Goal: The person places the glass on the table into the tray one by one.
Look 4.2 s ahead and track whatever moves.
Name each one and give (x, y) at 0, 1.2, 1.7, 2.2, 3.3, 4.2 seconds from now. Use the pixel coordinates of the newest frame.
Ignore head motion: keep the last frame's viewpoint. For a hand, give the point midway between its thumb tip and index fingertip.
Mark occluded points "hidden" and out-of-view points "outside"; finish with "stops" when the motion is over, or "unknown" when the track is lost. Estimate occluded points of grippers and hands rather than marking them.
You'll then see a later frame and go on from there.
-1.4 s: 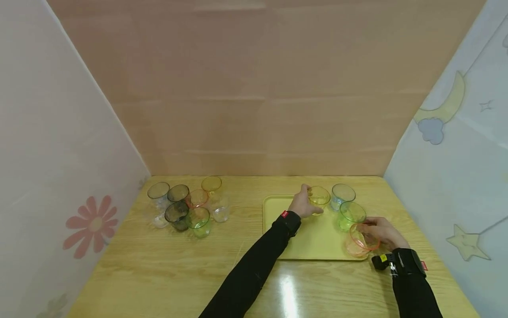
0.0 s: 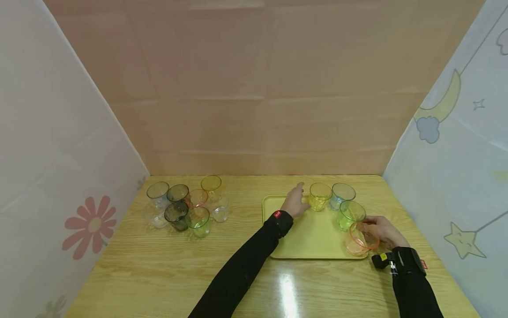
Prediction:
left hand: (312, 194) (301, 198) (291, 204) (272, 204) (205, 197) (157, 208)

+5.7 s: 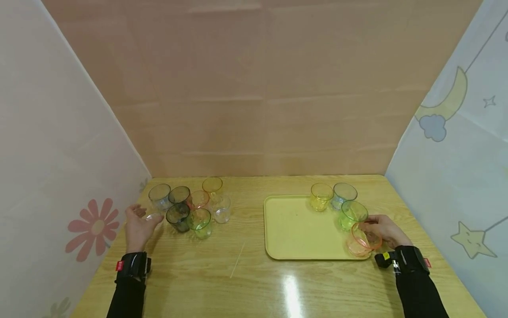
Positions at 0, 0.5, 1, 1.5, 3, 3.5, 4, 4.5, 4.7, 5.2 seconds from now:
clear colorless glass: (152, 213) (147, 205) (160, 199) (192, 193) (256, 192) (281, 202) (298, 206) (313, 205) (318, 205) (328, 210)
left hand: (149, 211) (152, 203) (167, 196) (199, 190) (267, 192) (290, 203) (308, 207) (320, 209) (325, 208) (335, 213)

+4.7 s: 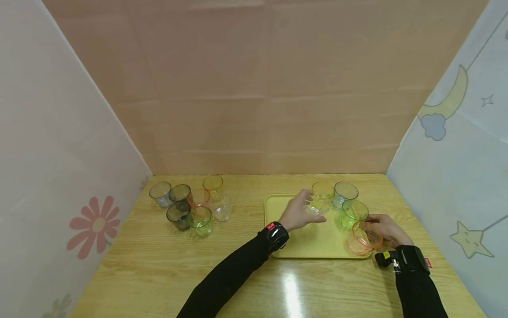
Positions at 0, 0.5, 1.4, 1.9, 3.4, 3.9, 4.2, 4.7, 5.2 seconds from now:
clear colorless glass: (318, 204) (328, 210) (330, 212) stops
left hand: (325, 208) (335, 213) (336, 219) (336, 218) (303, 207) (284, 206) (269, 206) (246, 207) (219, 207)

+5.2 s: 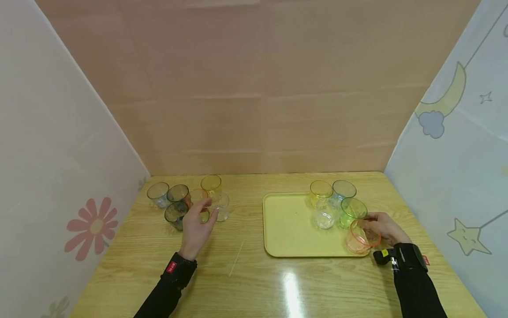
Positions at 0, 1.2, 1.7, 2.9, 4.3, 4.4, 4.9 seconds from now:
green translucent glass: (202, 218) (199, 220) (202, 220) (201, 210) (262, 202) (268, 204) (284, 215)
left hand: (217, 208) (199, 222) (203, 220) (203, 209) (273, 203) (277, 205) (295, 217)

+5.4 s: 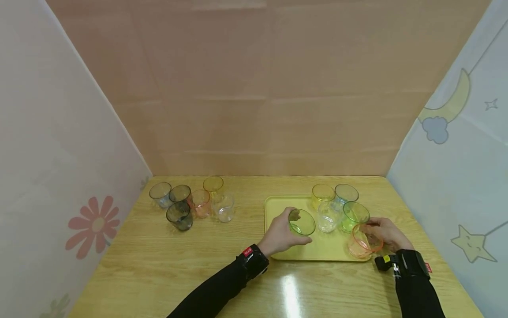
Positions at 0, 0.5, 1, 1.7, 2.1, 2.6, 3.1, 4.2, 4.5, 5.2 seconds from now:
green translucent glass: (301, 223) (319, 229) (326, 235) (334, 240) stops
left hand: (310, 226) (331, 234) (337, 241) (342, 250) (343, 249) (341, 248) (326, 239) (274, 205) (262, 200) (220, 196)

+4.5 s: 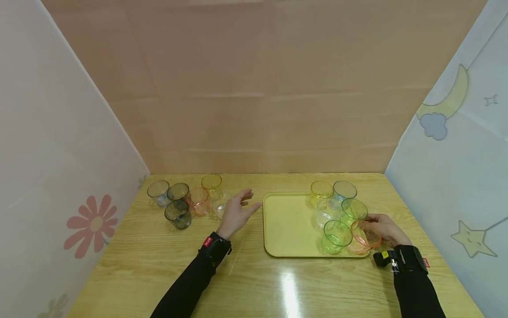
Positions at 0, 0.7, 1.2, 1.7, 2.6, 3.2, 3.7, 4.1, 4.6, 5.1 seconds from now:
dark gray translucent glass: (179, 215) (179, 215) (179, 215) (178, 212) (174, 209) (174, 205) (182, 198) (201, 197) (227, 193) (244, 193)
left hand: (260, 198) (218, 195) (188, 197) (180, 206) (176, 209) (179, 203) (188, 196) (208, 194) (234, 193) (253, 193)

